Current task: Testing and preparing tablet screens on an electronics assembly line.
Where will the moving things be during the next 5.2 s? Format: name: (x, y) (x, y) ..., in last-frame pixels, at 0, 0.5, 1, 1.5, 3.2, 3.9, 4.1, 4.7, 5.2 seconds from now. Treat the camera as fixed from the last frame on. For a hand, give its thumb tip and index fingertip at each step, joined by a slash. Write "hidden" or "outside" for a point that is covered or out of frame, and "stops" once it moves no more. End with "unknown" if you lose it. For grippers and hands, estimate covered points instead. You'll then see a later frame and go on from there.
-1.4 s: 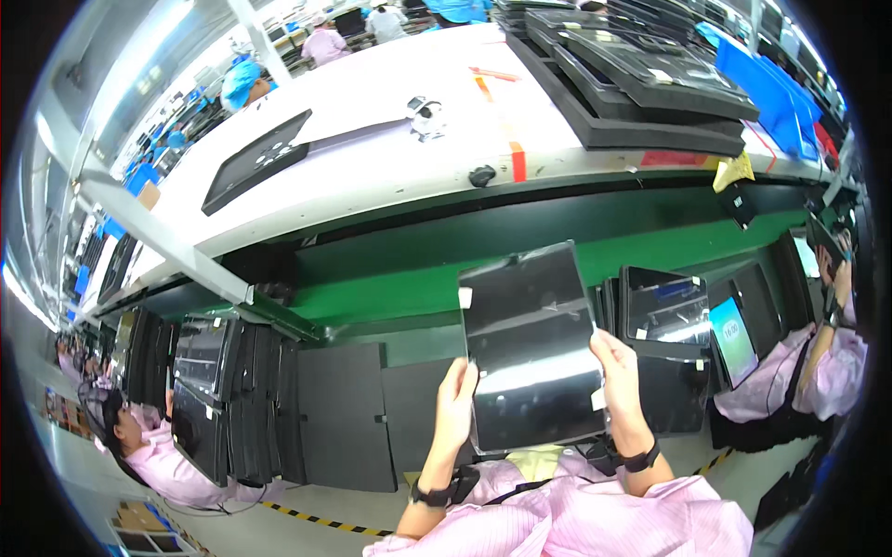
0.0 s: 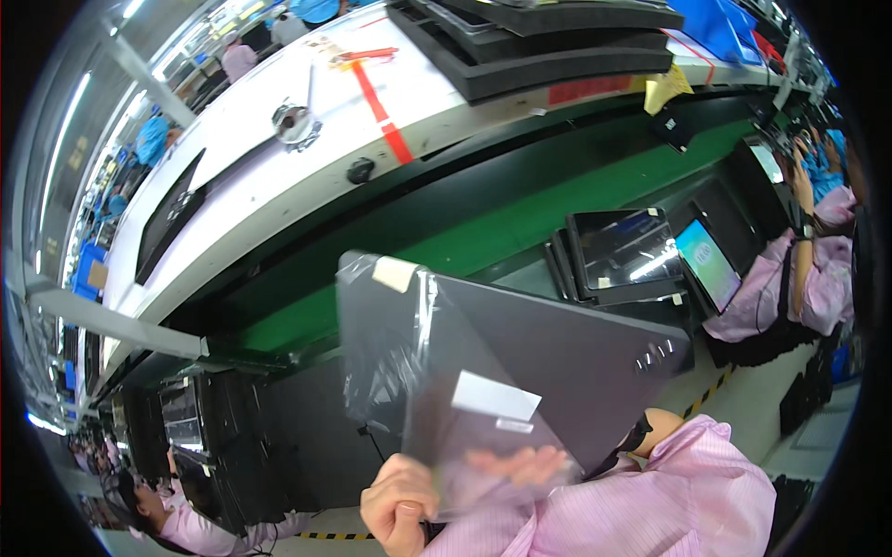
grey tablet with protective film: (513, 383) (507, 273) (504, 279) (479, 323) (461, 419) (488, 379) (451, 394) (471, 406) (468, 394)
left hand: (414, 497)/(430, 504) (527, 478)/(529, 450) (413, 424)/(427, 372) (450, 436)/(420, 397) (289, 375)/(360, 384) (324, 263)/(393, 307) (304, 298)/(374, 325) (423, 450)/(464, 454) (479, 399)/(490, 399)
right hand: (512, 387)/(494, 413) (554, 271)/(535, 277) (566, 281)/(551, 277) (525, 312)/(511, 324) (553, 359)/(548, 373) (658, 359)/(633, 368) (551, 534)/(549, 523) (460, 394)/(446, 378) (673, 319)/(704, 297)

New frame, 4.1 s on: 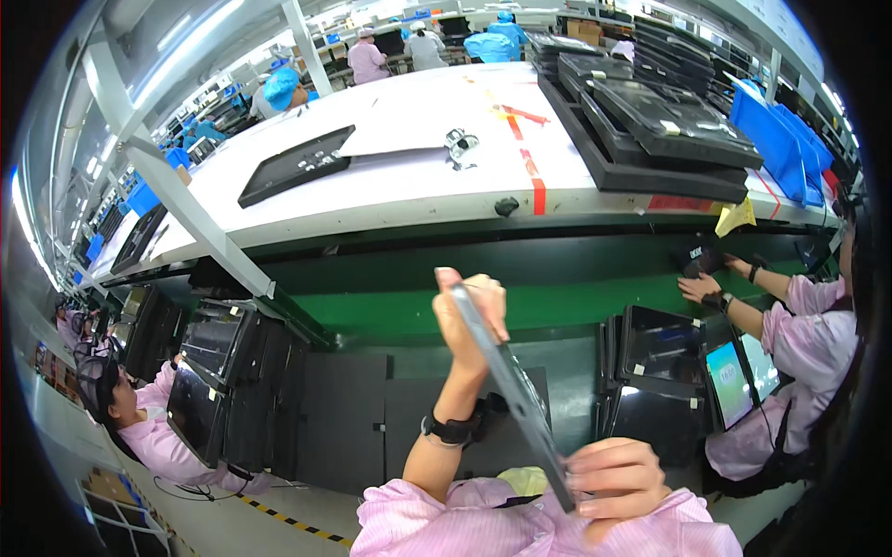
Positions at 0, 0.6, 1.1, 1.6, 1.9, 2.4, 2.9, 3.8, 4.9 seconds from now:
grey tablet with protective film: (516, 397) (486, 441) (492, 427) (484, 428) (486, 425) (440, 433) (391, 440) (462, 384) (462, 384)
grey tablet with protective film: (658, 425) (658, 425) (658, 425) (658, 425) (658, 425) hidden hidden (654, 427) (634, 374)
left hand: (441, 278)/(480, 322) (432, 461)/(463, 480) (506, 429)/(512, 435) (603, 435)/(598, 412) (442, 421)/(412, 412) (439, 451)/(437, 454) (430, 444)/(422, 443) (522, 435)/(517, 423) (525, 372)/(531, 349)
right hand: (564, 528)/(579, 503) (487, 423)/(478, 406) (686, 417)/(718, 406) (698, 441)/(716, 437) (530, 439)/(546, 405) (477, 386)/(480, 367) (516, 401)/(511, 382) (672, 435)/(706, 424) (674, 361)/(682, 344)

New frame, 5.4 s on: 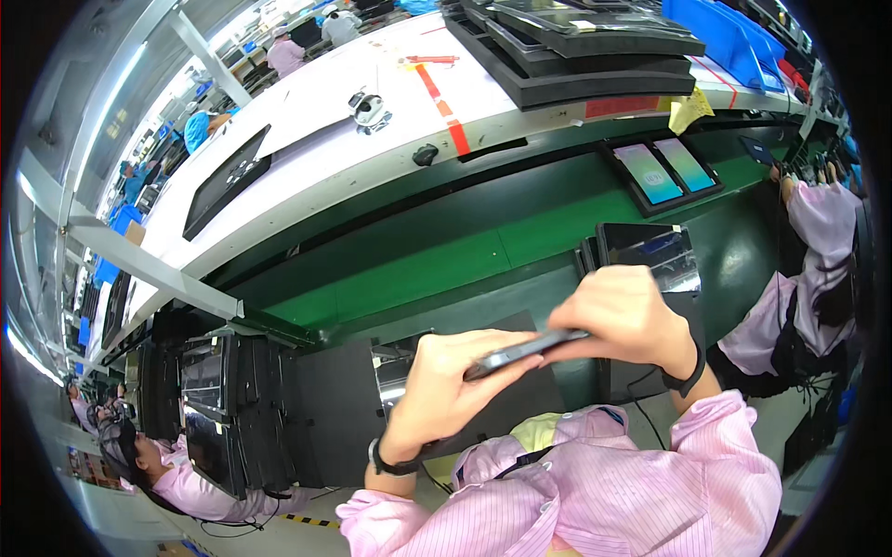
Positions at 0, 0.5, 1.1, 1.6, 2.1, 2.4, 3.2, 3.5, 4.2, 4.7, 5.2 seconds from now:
grey tablet with protective film: (530, 351) (563, 250) (553, 290) (545, 295) (576, 290) (584, 298) (588, 293) (575, 282) (577, 295) stops
left hand: (533, 364)/(532, 332) (442, 341)/(478, 312) (499, 420)/(489, 335) (506, 434)/(484, 349) (501, 346)/(492, 266) (379, 117)/(368, 88) (432, 226)/(379, 163) (539, 422)/(528, 334) (556, 415)/(526, 326) (468, 405)/(472, 354) (456, 444)/(467, 374)
right hand: (559, 356)/(563, 320) (629, 249)/(633, 229) (602, 266)/(597, 259) (592, 268)/(588, 260) (620, 260)/(614, 253) (629, 270)/(625, 257) (640, 265)/(636, 256) (629, 264)/(619, 258) (627, 271)/(621, 266) (634, 279)/(634, 254) (629, 288)/(634, 259)

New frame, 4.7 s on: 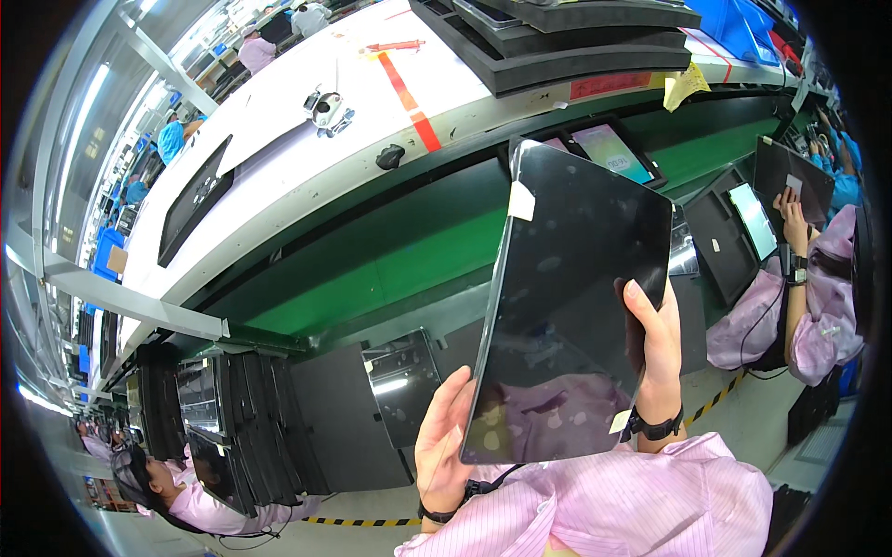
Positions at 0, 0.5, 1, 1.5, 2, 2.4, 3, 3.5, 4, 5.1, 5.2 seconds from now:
grey tablet with protective film: (571, 306) (572, 313) (507, 334) (485, 353) (520, 436) (531, 413) (456, 376) (469, 330) (415, 421) (535, 310) (534, 310)
left hand: (456, 427)/(458, 369) (447, 466)/(454, 392) (408, 328)/(438, 316) (380, 345)/(407, 327) (382, 333)/(465, 356) (398, 288)/(467, 329) (419, 285)/(444, 299) (463, 289)/(465, 307) (426, 294)/(457, 319) (437, 385)/(451, 372) (435, 388)/(458, 375)
right hand: (631, 282)/(630, 250) (626, 294)/(631, 257) (554, 371)/(574, 324) (606, 371)/(611, 362) (576, 299)/(569, 308) (582, 276)/(576, 284) (551, 251)/(545, 260) (587, 266)/(579, 272) (675, 411)/(668, 404) (593, 275)/(592, 258) (596, 272)/(595, 256)

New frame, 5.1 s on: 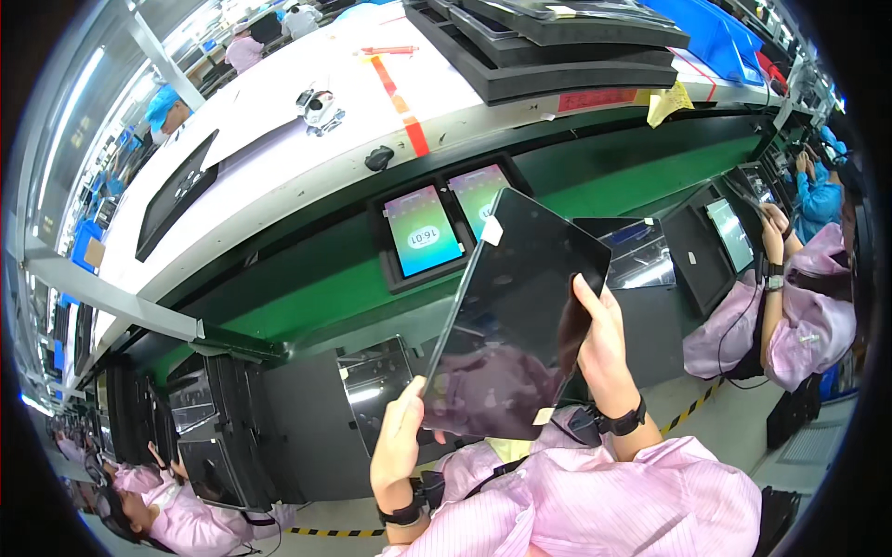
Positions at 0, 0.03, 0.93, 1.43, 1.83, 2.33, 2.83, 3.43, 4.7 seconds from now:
grey tablet with protective film: (519, 317) (518, 318) (544, 366) (540, 368) (554, 316) (686, 325) (617, 336) (560, 342) (604, 334)
left hand: (421, 390)/(434, 379) (419, 393)/(441, 382) (439, 434)/(448, 441) (436, 464)/(433, 482) (470, 389)/(518, 350) (588, 402)/(592, 373) (599, 379)/(585, 298) (537, 425)/(539, 331) (625, 504)/(620, 430)
right hand: (576, 285)/(575, 269) (579, 282)/(578, 267) (489, 328)/(463, 360) (451, 357)/(428, 394) (606, 294)/(593, 297) (733, 346)/(732, 348) (664, 303)/(646, 304) (606, 293)/(589, 292) (625, 280)/(598, 272)

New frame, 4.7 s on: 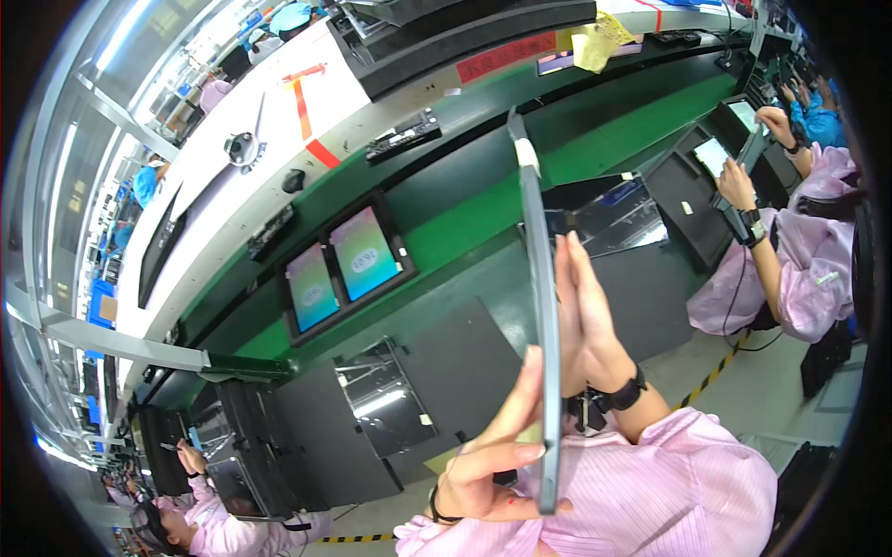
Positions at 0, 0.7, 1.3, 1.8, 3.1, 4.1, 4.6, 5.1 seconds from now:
grey tablet with protective film: (385, 400) (385, 400) (385, 400) (385, 400) (385, 400) (409, 373) (351, 364) (358, 453)
grey tablet with protective film: (544, 313) (563, 310) (552, 280) (553, 270) (484, 333) (505, 316) (544, 336) (624, 350)
black foam tray: (443, 376) (443, 376) (443, 376) (443, 376) (443, 376) (431, 361) (434, 323) (427, 381)
left hand: (567, 517)/(518, 438) (553, 521)/(570, 433) (432, 408)/(446, 397) (418, 393)/(419, 363) (423, 364)/(398, 356) (410, 384)/(389, 398) (372, 377)/(367, 371) (366, 392)/(356, 390)
right hand: (582, 244)/(556, 240) (601, 242)/(574, 239) (635, 225)/(628, 212) (643, 228)/(645, 215) (494, 273)/(502, 274) (506, 291)/(520, 279) (551, 307)/(565, 283) (629, 263)/(638, 261)

